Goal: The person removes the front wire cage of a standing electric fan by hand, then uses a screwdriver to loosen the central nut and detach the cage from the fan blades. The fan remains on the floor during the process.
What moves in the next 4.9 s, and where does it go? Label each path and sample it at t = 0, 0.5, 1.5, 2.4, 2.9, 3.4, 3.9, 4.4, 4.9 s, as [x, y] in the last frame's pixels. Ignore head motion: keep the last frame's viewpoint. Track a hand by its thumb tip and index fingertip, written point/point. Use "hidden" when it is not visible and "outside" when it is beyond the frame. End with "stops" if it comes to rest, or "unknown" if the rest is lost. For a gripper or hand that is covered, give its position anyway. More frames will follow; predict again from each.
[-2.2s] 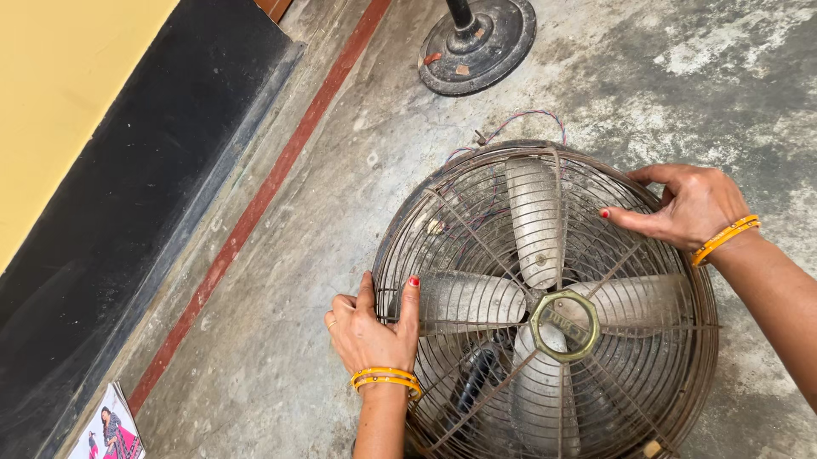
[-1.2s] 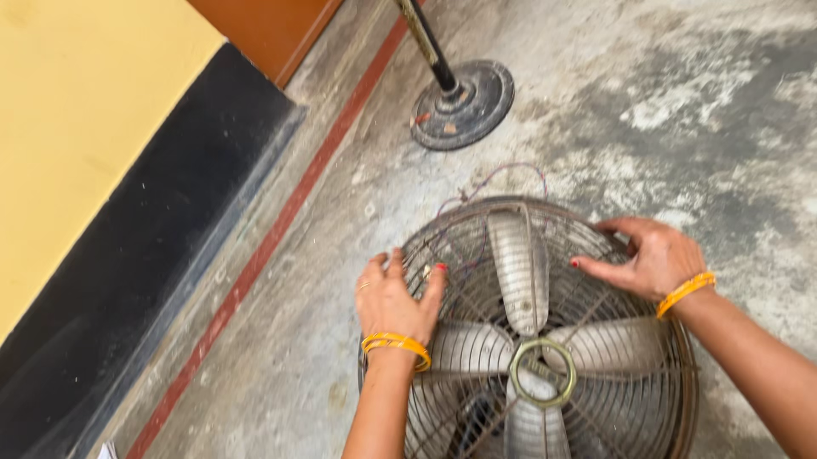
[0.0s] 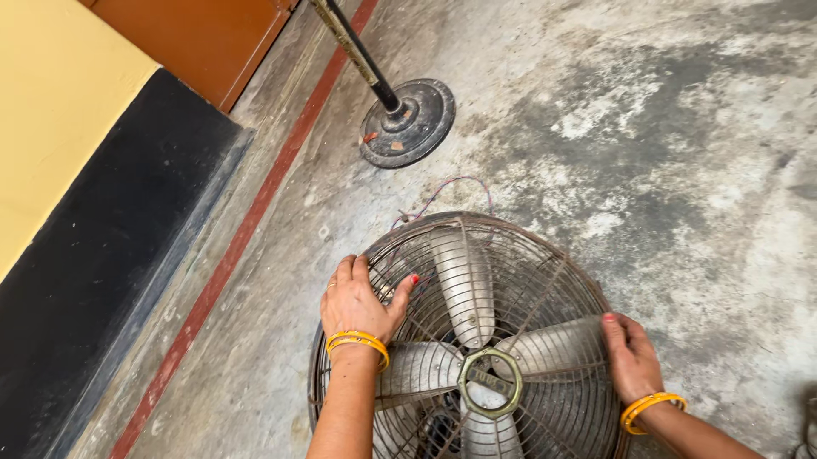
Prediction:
round wire front fan cage: [490, 380] [491, 381] [492, 374] [492, 373] [491, 374] [490, 373] [490, 374] [486, 373] [496, 334]
left hand: [413, 279]/[358, 256] [414, 277]/[357, 259] [407, 279]/[351, 263] [412, 280]/[348, 259] [411, 280]/[347, 260] [410, 281]/[346, 261] [393, 279]/[339, 261] [380, 281]/[325, 270] [265, 337]/[289, 372]
right hand: [612, 323]/[617, 321] [608, 316]/[615, 311] [599, 301]/[611, 298] [602, 302]/[623, 307] [601, 307]/[620, 314] [610, 316]/[629, 318] [621, 339]/[649, 340] [609, 363]/[634, 363] [609, 224]/[645, 189]

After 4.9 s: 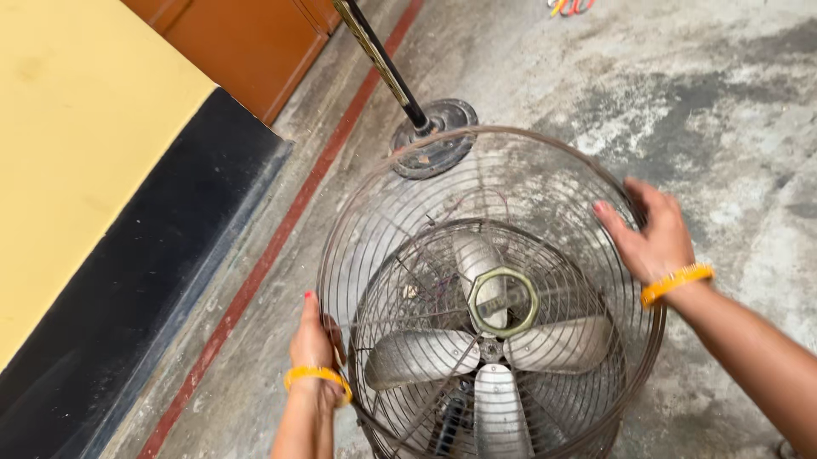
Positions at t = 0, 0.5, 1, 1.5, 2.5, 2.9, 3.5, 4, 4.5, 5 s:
round wire front fan cage: [502, 301] [497, 268] [493, 273] [498, 329] [497, 336] [496, 337] [497, 349] [497, 345] [497, 347] [478, 360]
left hand: [307, 296]/[324, 328] [341, 381]/[376, 394] [365, 440]/[397, 424] [370, 435]/[397, 433] [400, 435]/outside [395, 431]/outside outside outside outside [386, 330]/[312, 307]
right hand: [601, 212]/[633, 186] [642, 307]/[681, 333] [656, 247]/[645, 270] [581, 231]/[588, 239] [563, 242]/[573, 240] [561, 245]/[571, 242] [540, 241]/[547, 234] [534, 237]/[541, 230] [535, 238]/[545, 230] [584, 291]/[600, 277]

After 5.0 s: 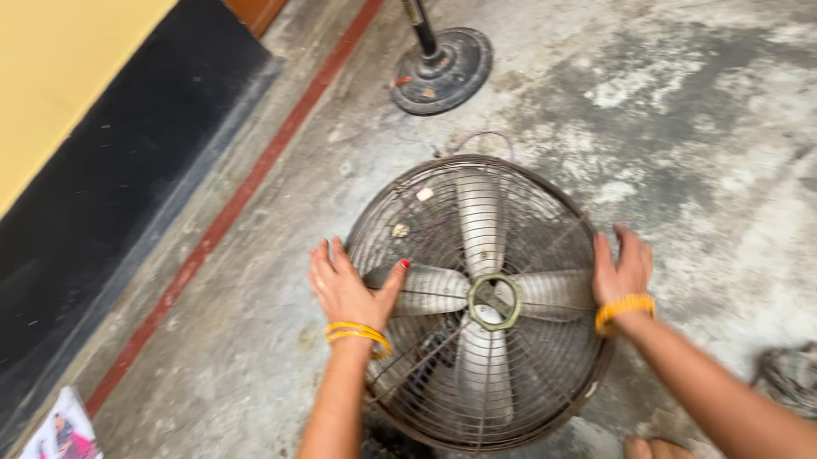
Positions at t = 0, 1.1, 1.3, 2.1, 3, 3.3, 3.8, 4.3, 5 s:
round wire front fan cage: [493, 301] [487, 305] [490, 303] [490, 303] [487, 305] [492, 301] [486, 310] [491, 308] [454, 287]
left hand: [405, 264]/[331, 236] [423, 270]/[349, 219] [424, 270]/[351, 222] [423, 268]/[350, 223] [435, 261]/[379, 214] [593, 395]/[593, 311] [580, 389]/[582, 313] [580, 391]/[583, 315] [572, 390]/[567, 298]
right hand: [602, 243]/[618, 231] [607, 378]/[601, 369] [611, 375]/[607, 363] [608, 369]/[607, 359] [614, 375]/[614, 367] [616, 377]/[615, 366] [616, 387]/[619, 377] [615, 383]/[611, 365] [611, 373]/[604, 357]

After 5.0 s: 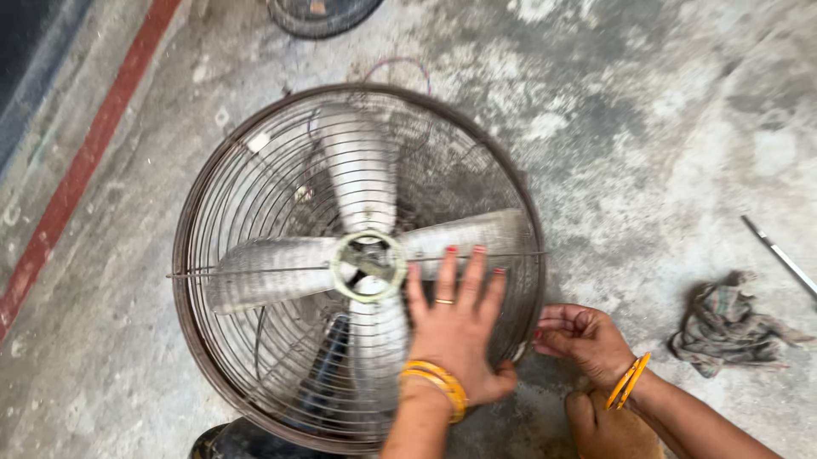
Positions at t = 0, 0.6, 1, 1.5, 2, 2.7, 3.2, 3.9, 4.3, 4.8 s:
round wire front fan cage: [369, 265] [334, 257] [336, 255] [341, 255] [397, 254] [436, 265] [426, 265] [411, 270] [401, 276] [401, 277]
left hand: [505, 373]/[494, 269] [479, 374]/[464, 263] [484, 373]/[469, 262] [350, 287]/[342, 258] [199, 256]/[214, 264] [214, 239]/[215, 239] [206, 243]/[208, 239] [244, 224]/[245, 222] [244, 222]/[244, 221] [244, 232]/[243, 223]
right hand: [543, 335]/[536, 318] [532, 327]/[527, 315] [528, 308]/[527, 310] [525, 301]/[527, 296] [553, 302]/[552, 296] [555, 310]/[546, 300] [549, 298]/[545, 298] [236, 243]/[223, 177] [239, 233]/[234, 175] [240, 233]/[223, 172]

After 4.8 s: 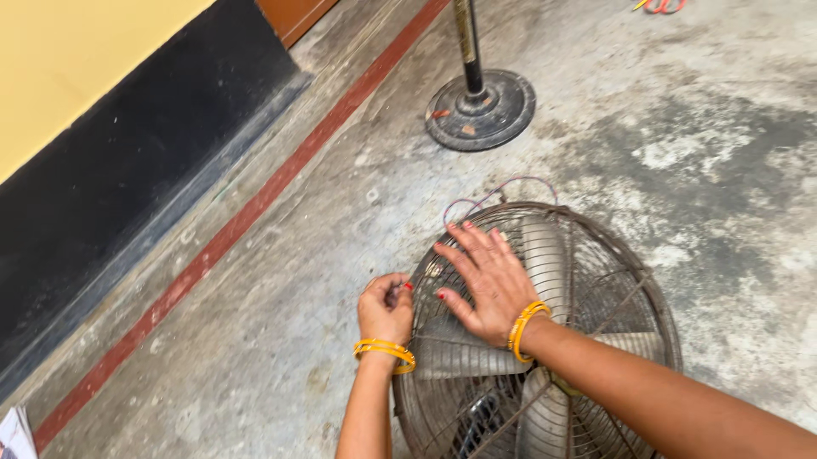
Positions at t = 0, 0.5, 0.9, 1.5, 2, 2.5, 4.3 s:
left hand: [405, 286]/[405, 279] [485, 208]/[444, 215] [518, 238]/[458, 214] [511, 246]/[459, 211] [514, 242]/[462, 217] [505, 246]/[476, 197] [536, 249]/[505, 194]
right hand: [439, 291]/[438, 242] [508, 236]/[505, 206] [516, 201]/[519, 197] [488, 240]/[489, 187] [487, 235]/[484, 198] [484, 234]/[492, 199] unknown

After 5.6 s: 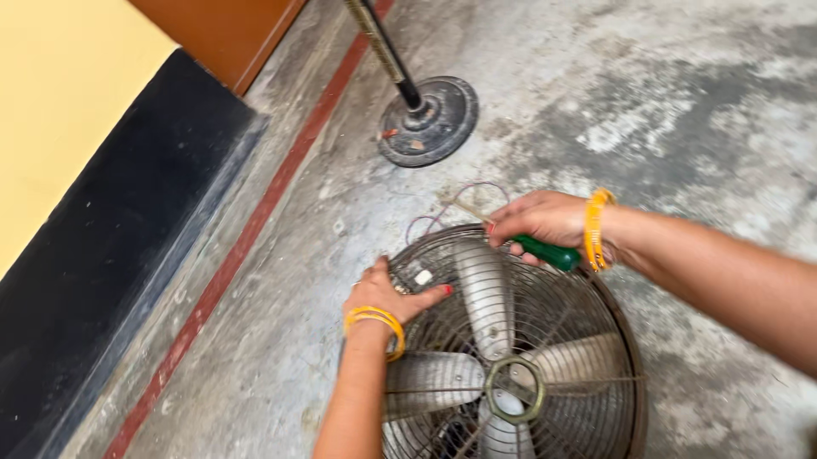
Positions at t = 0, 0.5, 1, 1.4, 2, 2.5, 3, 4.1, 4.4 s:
round wire front fan cage: [513, 386] [507, 382] [504, 381] [506, 384] [513, 407] [473, 381] [462, 366] [458, 357] [455, 361]
green-handled screwdriver: [504, 232] [441, 213] [431, 213] [454, 167] [658, 280] [664, 274] [664, 274] [664, 274] [636, 304]
left hand: [446, 294]/[374, 256] [448, 291]/[377, 263] [445, 291]/[373, 261] [444, 294]/[373, 262] [595, 298]/[565, 244] [616, 279]/[590, 268] [593, 261]/[575, 263] [571, 261]/[563, 267] [571, 260]/[564, 266]
right hand: [502, 231]/[497, 236] [440, 219]/[440, 204] [438, 220]/[434, 206] [469, 182]/[470, 165] [669, 309]/[671, 287] [622, 326]/[607, 325] [615, 325]/[602, 318] [652, 319]/[652, 289] [640, 326]/[635, 324]

